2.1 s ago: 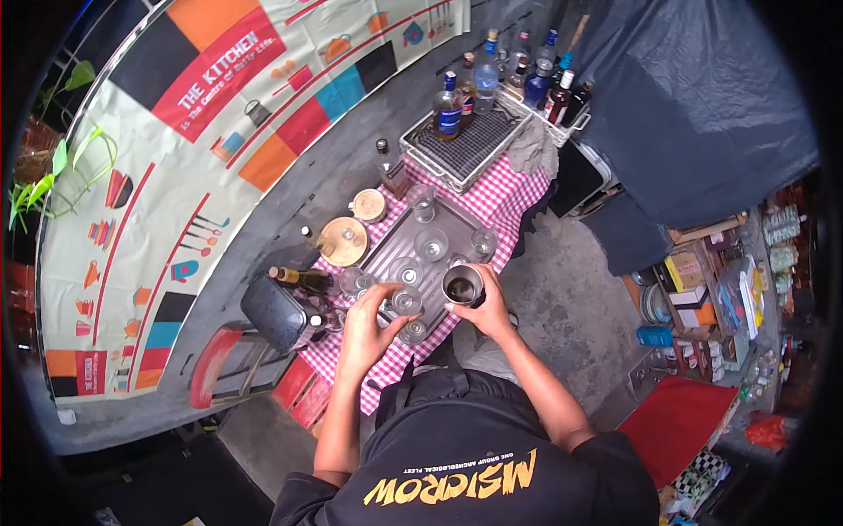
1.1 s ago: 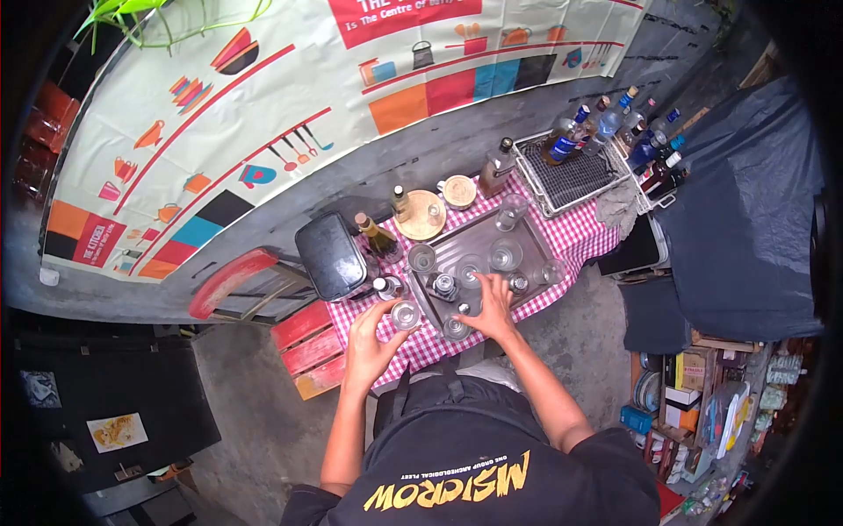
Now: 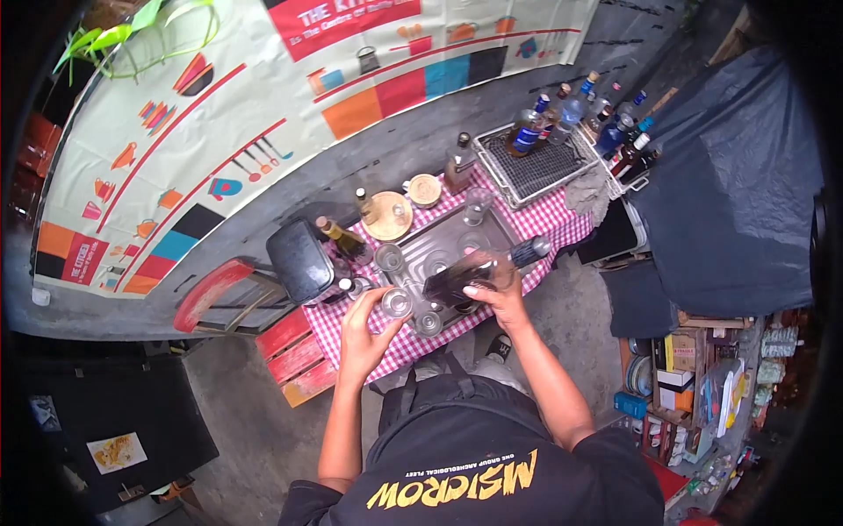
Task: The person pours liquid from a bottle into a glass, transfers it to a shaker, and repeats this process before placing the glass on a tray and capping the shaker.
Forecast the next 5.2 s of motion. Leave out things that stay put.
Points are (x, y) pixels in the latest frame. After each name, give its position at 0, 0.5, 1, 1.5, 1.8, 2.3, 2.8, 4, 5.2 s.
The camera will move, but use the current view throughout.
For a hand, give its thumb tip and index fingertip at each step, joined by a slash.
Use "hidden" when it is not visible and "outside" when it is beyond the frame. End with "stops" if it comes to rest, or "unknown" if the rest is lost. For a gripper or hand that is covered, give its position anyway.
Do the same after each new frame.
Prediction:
small clear glass: (396, 305) (524, 315) (602, 327) (626, 332) (631, 334) (628, 332) (632, 334) stops
dark liquor bottle with black neck label: (477, 274) (613, 301) (654, 337) (675, 348) (680, 346) stops
left hand: (405, 320)/(391, 292) (522, 331)/(526, 298) (600, 341)/(609, 309) (625, 349)/(631, 315) (629, 351)/(636, 318) (627, 348)/(632, 315) (628, 349)/(638, 318) stops
right hand: (466, 291)/(475, 253) (629, 303)/(618, 268) (649, 352)/(647, 322) (671, 374)/(678, 340) (679, 371)/(687, 336) (681, 370)/(687, 334) stops

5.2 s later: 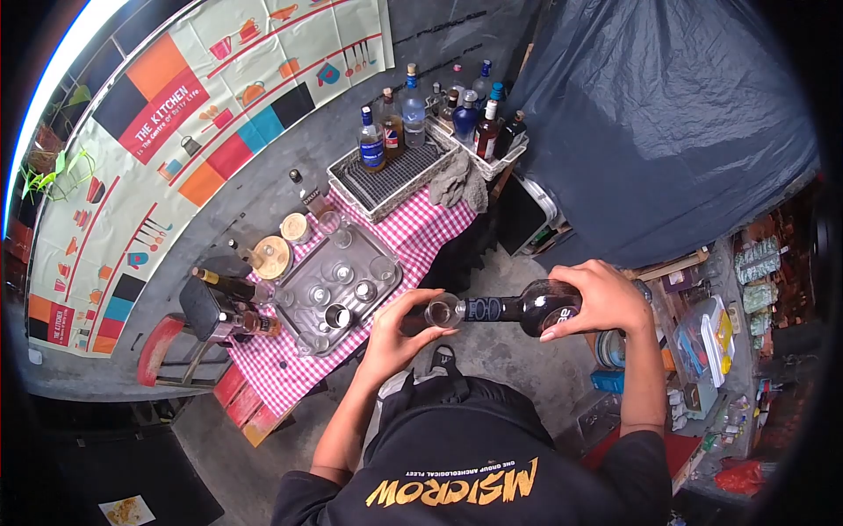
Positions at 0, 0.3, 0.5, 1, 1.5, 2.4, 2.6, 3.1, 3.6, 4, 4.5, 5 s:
small clear glass: (440, 312) (441, 311) (441, 310) (443, 308) (443, 308) (448, 311) (448, 309) (418, 294) (346, 295) (265, 298) (212, 314) (211, 315)
dark liquor bottle with black neck label: (539, 309) (539, 308) (540, 308) (541, 307) (541, 307) (545, 310) (545, 311) (514, 309) (439, 309) (340, 280) (268, 294) (273, 311)
left hand: (445, 332)/(440, 293) (446, 332)/(442, 293) (447, 331)/(442, 292) (449, 330)/(443, 290) (448, 329)/(443, 289) (452, 331)/(447, 291) (454, 332)/(447, 291) (423, 314)/(416, 275) (353, 313)/(343, 277) (276, 314)/(259, 286) (222, 325)/(207, 304) (217, 324)/(205, 305)
right hand: (545, 343)/(557, 292) (545, 341)/(556, 291) (546, 341)/(556, 291) (547, 340)/(559, 291) (547, 339)/(561, 291) (551, 344)/(565, 295) (550, 344)/(564, 297) (514, 340)/(527, 295) (431, 339)/(439, 297) (325, 308)/(335, 271) (256, 313)/(264, 288) (267, 324)/(268, 299)

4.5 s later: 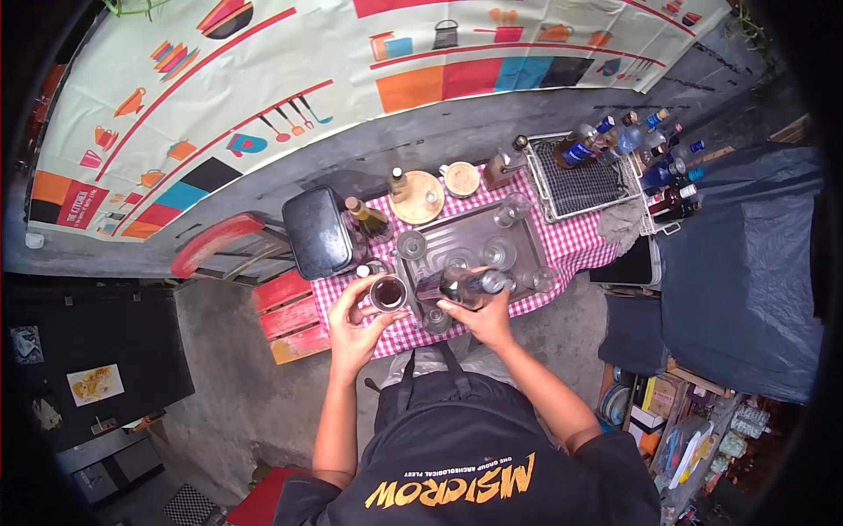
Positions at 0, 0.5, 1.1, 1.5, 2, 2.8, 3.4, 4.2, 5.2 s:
small clear glass: (386, 293) (368, 282) (381, 274) (405, 277) (446, 289) (605, 359) (645, 377) (647, 385) (643, 392)
metal cocktail shaker cup: (480, 305) (480, 305) (480, 305) (472, 305) (475, 304) (594, 353) (621, 369) (621, 374) (616, 380)
dark liquor bottle with black neck label: (460, 284) (427, 282) stops
left hand: (399, 314)/(380, 276) (377, 300)/(359, 263) (388, 295)/(377, 257) (410, 298)/(400, 257) (451, 311)/(443, 271) (601, 376)/(611, 345) (638, 389)/(653, 366) (635, 397)/(657, 376) (632, 406)/(652, 384)
right hand: (441, 305)/(460, 275) (414, 295)/(429, 269) (416, 298)/(432, 272) (451, 310)/(465, 276) (474, 321)/(483, 288) (592, 377)/(618, 342) (619, 394)/(651, 357) (619, 402)/(651, 363) (616, 408)/(645, 372)

